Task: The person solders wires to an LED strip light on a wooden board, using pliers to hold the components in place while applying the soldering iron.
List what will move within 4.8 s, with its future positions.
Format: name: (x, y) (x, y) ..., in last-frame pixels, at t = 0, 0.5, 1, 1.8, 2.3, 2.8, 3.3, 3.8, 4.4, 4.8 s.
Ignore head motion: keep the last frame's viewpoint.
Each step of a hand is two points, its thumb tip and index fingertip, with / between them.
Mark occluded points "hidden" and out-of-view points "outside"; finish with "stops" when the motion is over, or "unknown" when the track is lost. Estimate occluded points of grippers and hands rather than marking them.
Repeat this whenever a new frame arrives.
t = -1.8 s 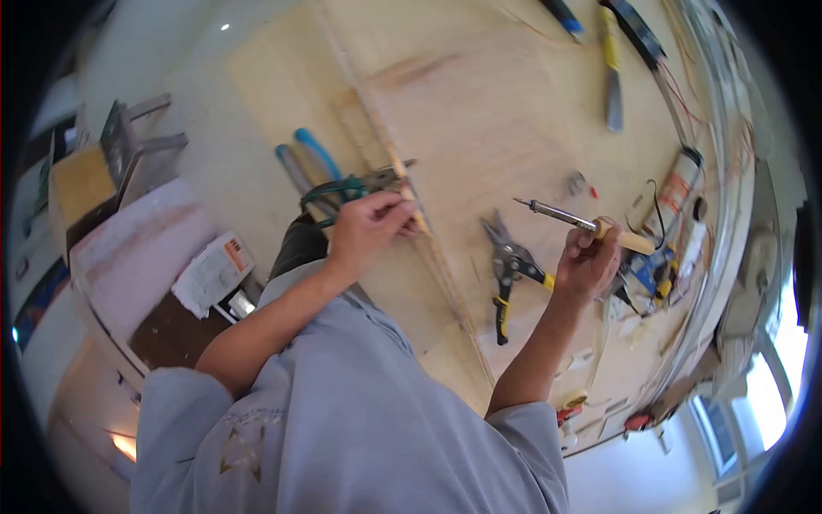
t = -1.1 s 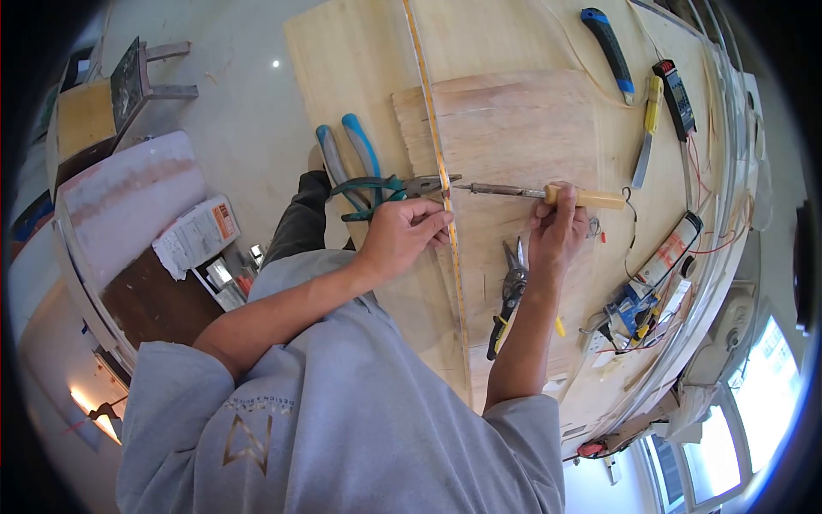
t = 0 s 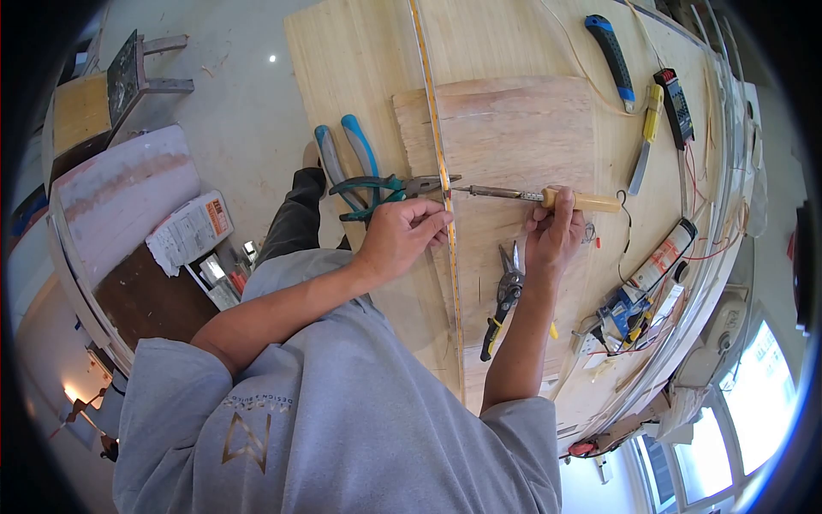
wooden-handled soldering iron: (537, 197) (536, 193) (536, 195) (536, 196) (540, 199) (539, 199) (555, 205) (546, 218) (551, 215) (536, 198)
green-handled long-nose pliers: (399, 189) (399, 189) (399, 189) (399, 189) (399, 189) (399, 189) (399, 189) (411, 207) (384, 206) (384, 206)
left hand: (449, 216)/(449, 222) (447, 219)/(446, 221) (447, 218)/(447, 222) (448, 217)/(448, 221) (449, 215)/(452, 220) (445, 210)/(450, 211) (436, 232)/(439, 219) (401, 233)/(420, 199) (453, 224)/(448, 224) (463, 221)/(453, 229)
right hand: (569, 191)/(552, 191) (569, 184)/(551, 191) (569, 186)/(552, 192) (568, 187)/(550, 193) (573, 192)/(555, 197) (574, 193)/(556, 195) (589, 207)/(569, 202) (578, 228)/(557, 219) (588, 223)/(566, 213) (572, 204)/(551, 196)

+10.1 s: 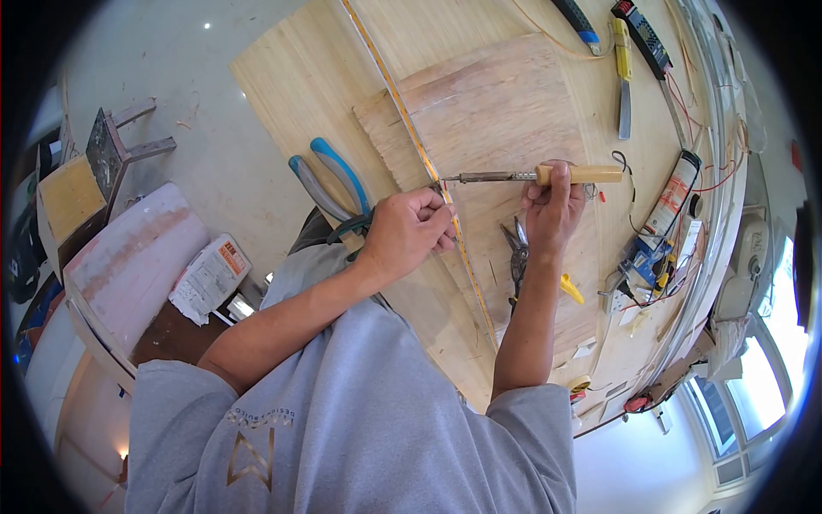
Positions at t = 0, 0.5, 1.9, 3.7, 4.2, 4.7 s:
wooden-handled soldering iron: (533, 176) (535, 177) (550, 179) hidden hidden hidden
right hand: (562, 164)/(550, 168) (565, 165)/(551, 168) (585, 174)/(566, 173) unknown

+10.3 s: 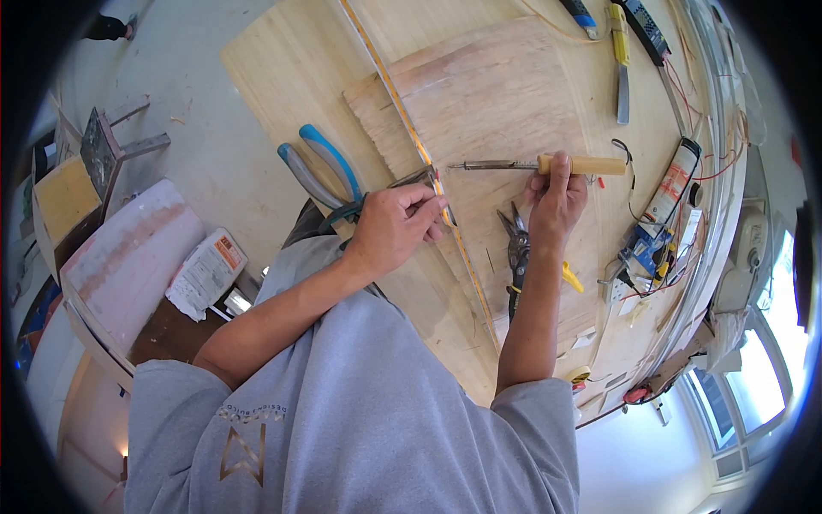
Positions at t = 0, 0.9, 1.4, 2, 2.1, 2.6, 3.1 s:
wooden-handled soldering iron: (537, 164) (622, 237) (610, 240) stops
right hand: (562, 153)/(547, 165) (646, 246)/(629, 241) (633, 247)/(616, 245) stops

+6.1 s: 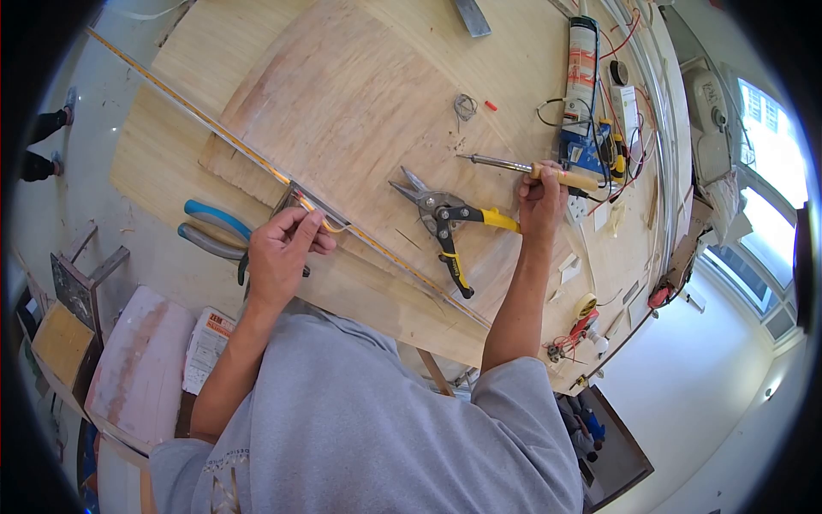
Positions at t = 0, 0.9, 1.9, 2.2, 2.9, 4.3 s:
wooden-handled soldering iron: (529, 168) (388, 147) (347, 99) stops
right hand: (546, 169)/(543, 165) (417, 124)/(408, 129) (347, 65)/(354, 83) stops

